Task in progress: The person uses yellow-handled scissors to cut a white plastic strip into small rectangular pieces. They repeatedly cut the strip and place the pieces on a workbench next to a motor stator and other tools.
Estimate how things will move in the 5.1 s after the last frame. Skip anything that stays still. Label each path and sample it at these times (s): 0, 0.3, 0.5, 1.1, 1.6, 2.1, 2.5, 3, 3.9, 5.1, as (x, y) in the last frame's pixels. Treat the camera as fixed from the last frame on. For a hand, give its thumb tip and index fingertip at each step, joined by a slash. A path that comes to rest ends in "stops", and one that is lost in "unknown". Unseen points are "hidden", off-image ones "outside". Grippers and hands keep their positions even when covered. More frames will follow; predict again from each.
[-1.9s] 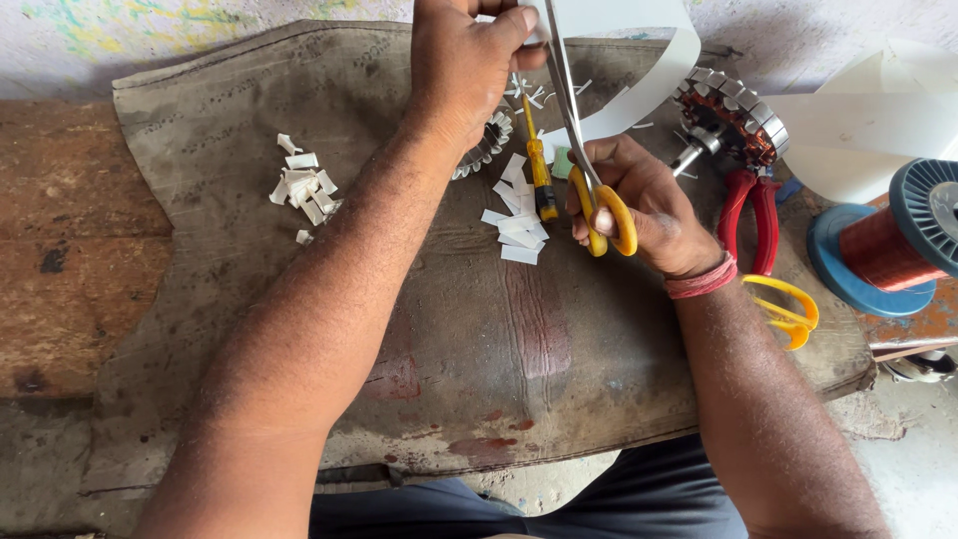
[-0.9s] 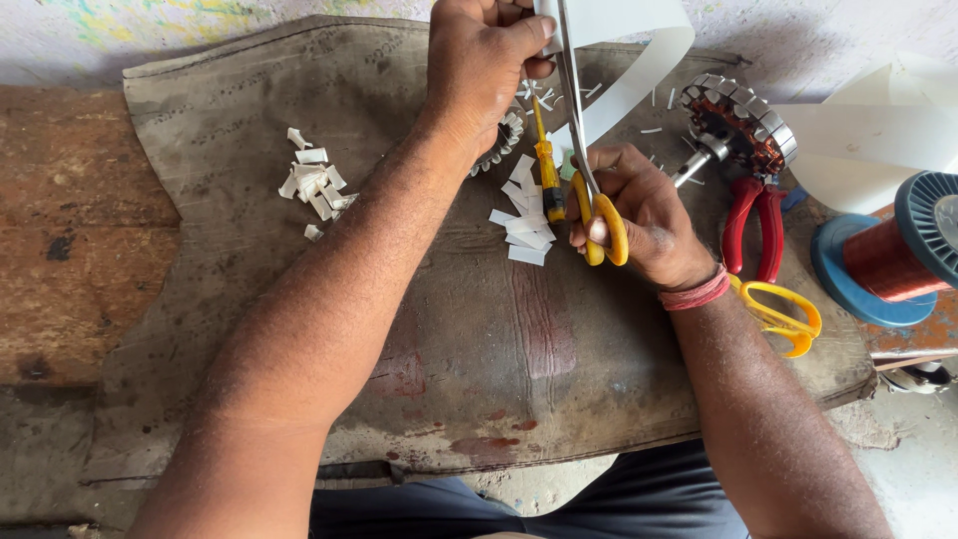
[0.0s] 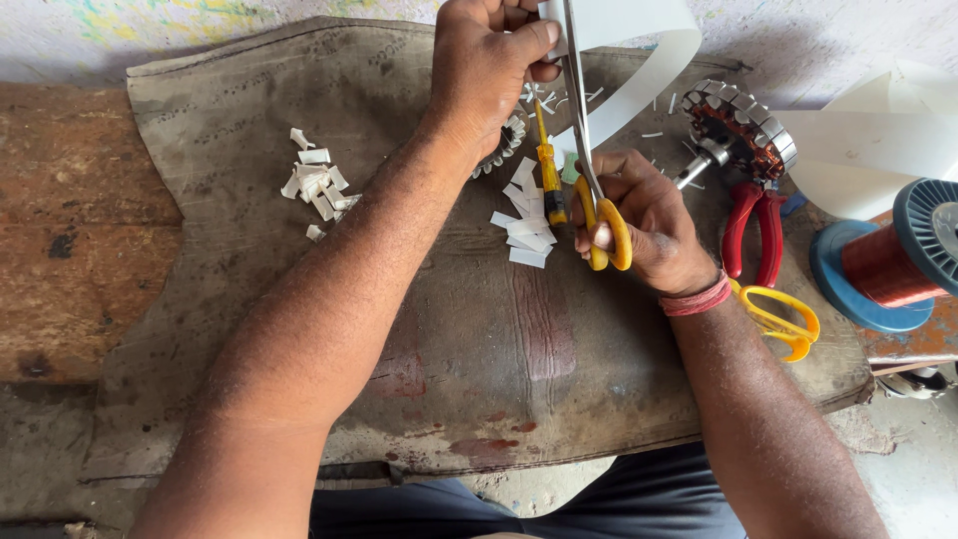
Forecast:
large yellow-handled scissors: (590, 178) (589, 180) (589, 179) (589, 183) (594, 177) (671, 141) (603, 173) (613, 168) (587, 184) (591, 186)
long white plastic strip: (678, 45) (654, 42) (655, 41) (675, 43) (684, 67) (624, 94) (552, 67) (619, 46) (641, 50) (632, 50)
left hand: (548, 25)/(547, 18) (545, 22)/(545, 17) (545, 22)/(544, 18) (539, 18)/(554, 18) (552, 16)/(553, 21) (543, 112)/(549, 110) outside/(485, 9) outside/(525, 2) (550, 22)/(550, 31) (549, 20)/(552, 31)
right hand: (593, 232)/(580, 174) (590, 234)/(581, 172) (591, 232)/(582, 171) (600, 239)/(578, 176) (610, 234)/(589, 173) (685, 193)/(657, 140) (675, 230)/(596, 185) (638, 224)/(598, 168) (586, 237)/(582, 174) (591, 236)/(584, 175)

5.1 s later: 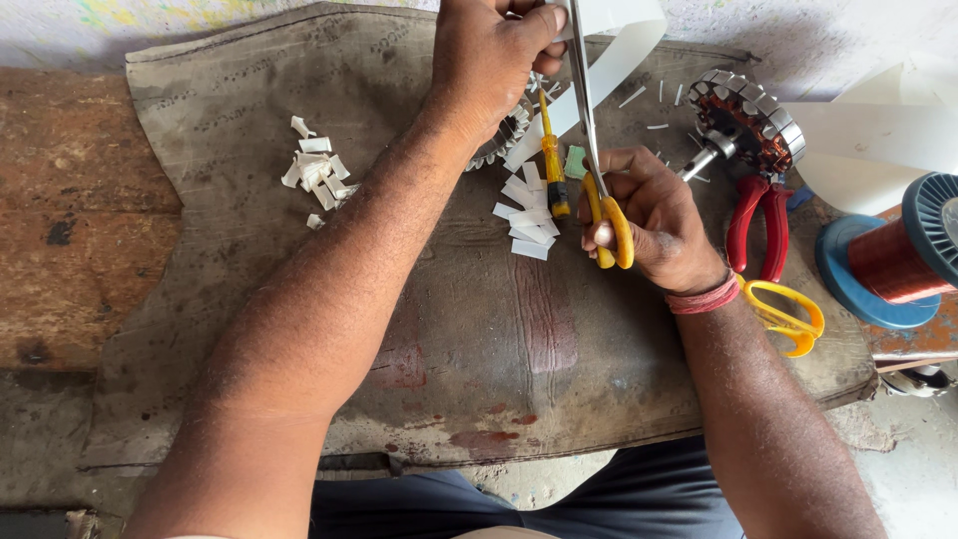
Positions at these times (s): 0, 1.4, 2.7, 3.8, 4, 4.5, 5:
long white plastic strip: (641, 39) (663, 47) (591, 39) (637, 33) (636, 30) (643, 31) (636, 29)
left hand: (556, 8)/(559, 19) (544, 10)/(556, 2) outside (542, 6)/(543, 5) (543, 8)/outside (548, 10)/outside (543, 10)/outside
right hand: (595, 230)/(589, 167) (610, 236)/(595, 174) (630, 233)/(587, 182) (584, 239)/(577, 177) stops

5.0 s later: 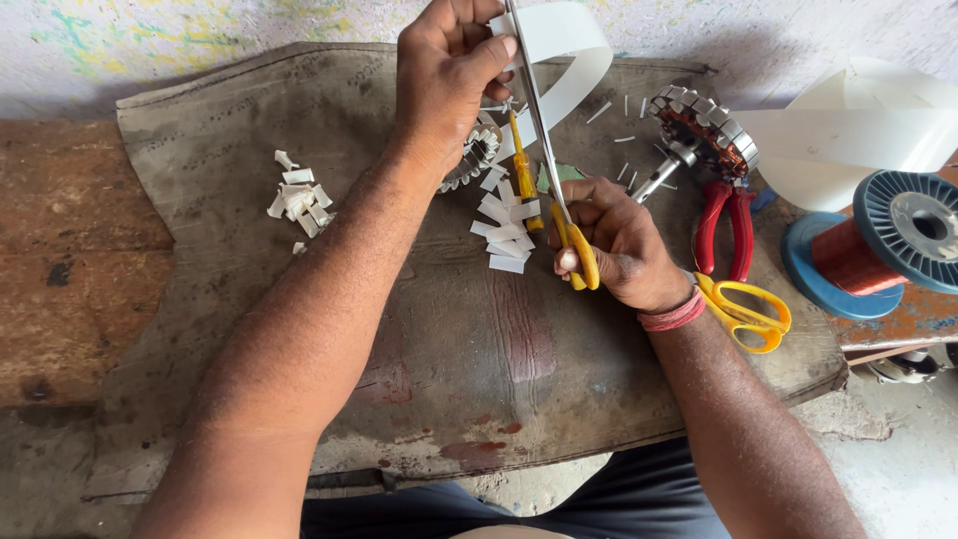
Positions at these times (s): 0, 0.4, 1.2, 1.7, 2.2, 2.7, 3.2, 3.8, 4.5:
large yellow-handled scissors: (560, 198) (558, 200) (556, 202) (629, 167) (612, 174) (614, 178) (575, 209) (571, 183) (562, 194)
long white plastic strip: (593, 57) (588, 59) (605, 74) (580, 150) (572, 161) (557, 67) (555, 59) (616, 46) (625, 39)
left hand: (505, 43)/(504, 27) (495, 40)/(503, 41) (498, 42)/(497, 47) (511, 138)/(542, 149) (536, 167)/(510, 177) (536, 86)/(534, 88) (476, 12)/(475, 11) outside (527, 14)/(527, 15)
right hand: (561, 257)/(553, 196) (560, 265)/(550, 203) (569, 259)/(553, 203) (643, 223)/(617, 167) (628, 228)/(602, 171) (632, 235)/(601, 175) (605, 259)/(568, 212) (559, 235)/(564, 170) (557, 249)/(555, 182)

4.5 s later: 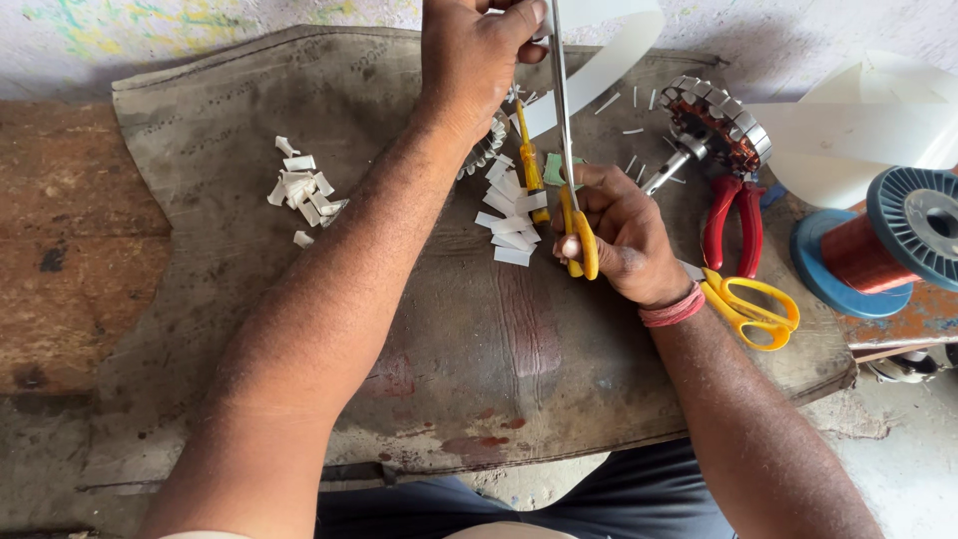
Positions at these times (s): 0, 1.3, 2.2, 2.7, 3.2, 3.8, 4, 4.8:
large yellow-handled scissors: (572, 189) (573, 192) (576, 196) (612, 185) (648, 157) (578, 198) (590, 183) (585, 189)
long white plastic strip: (641, 30) (638, 37) (636, 40) (632, 67) (609, 126) (614, 58) (615, 35) (629, 35)
left hand: (540, 1)/(540, 3) (536, 3)/(536, 8) (517, 9)/outside (537, 20)/(530, 18) (538, 135)/(540, 140) unknown
right hand: (565, 244)/(565, 176) (565, 250)/(566, 182) (576, 257)/(568, 187) (617, 232)/(600, 175) (654, 208)/(639, 150) (627, 243)/(568, 202) (615, 238)/(578, 187) (587, 242)/(577, 182)

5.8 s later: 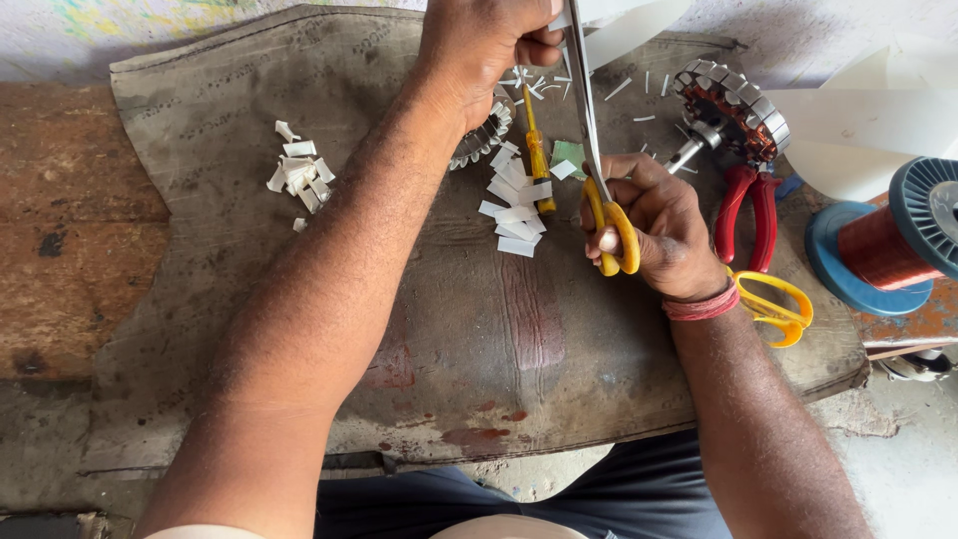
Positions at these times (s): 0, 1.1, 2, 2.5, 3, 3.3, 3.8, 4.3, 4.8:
large yellow-handled scissors: (597, 180) (656, 151) (592, 185) (600, 181) stops
long white plastic strip: (644, 18) (598, 157) (646, 76) (677, 23) (687, 23) (689, 23) (688, 24) (680, 22) (688, 33)
left hand: (554, 2)/(552, 7) (537, 105)/(552, 106) unknown
right hand: (600, 236)/(590, 172) (670, 212)/(643, 152) (638, 241)/(579, 193) (607, 242)/(591, 172) (599, 239)/(588, 170) (598, 241)/(589, 171) (600, 237)/(592, 171) (605, 247)/(591, 176) (618, 243)/(596, 175)

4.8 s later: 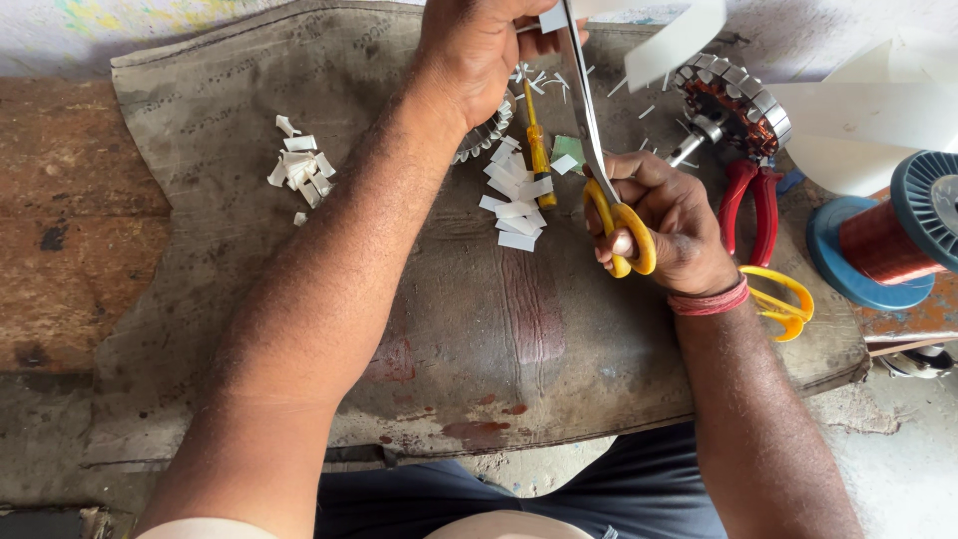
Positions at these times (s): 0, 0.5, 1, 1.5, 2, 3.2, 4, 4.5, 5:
large yellow-handled scissors: (602, 180) (640, 164) (603, 160) (606, 166) (626, 152) (590, 208) stops
long white plastic strip: (689, 27) (622, 98) (639, 129) (628, 122) hidden (309, 91) stops
ring-shaped motor stator with white inserts: (485, 127) (485, 127) (485, 127) (485, 127) (485, 127) (437, 121) (414, 103) (422, 95) (426, 99)
small yellow screwdriver: (537, 145) (537, 145) (537, 145) (537, 145) (537, 145) (551, 131) (626, 135) (626, 135) hidden
left hand: outside (553, 194)/(541, 194) (526, 231)/(499, 236) (530, 184)/(536, 174) unknown
right hand: (617, 239)/(596, 171) (618, 196)/(636, 143) (597, 209)/(615, 178) (596, 205)/(621, 181) (592, 197)/(617, 181) (553, 156)/(576, 133) (510, 133)/(494, 116) (542, 110)/(531, 99) (574, 111)/(545, 94)

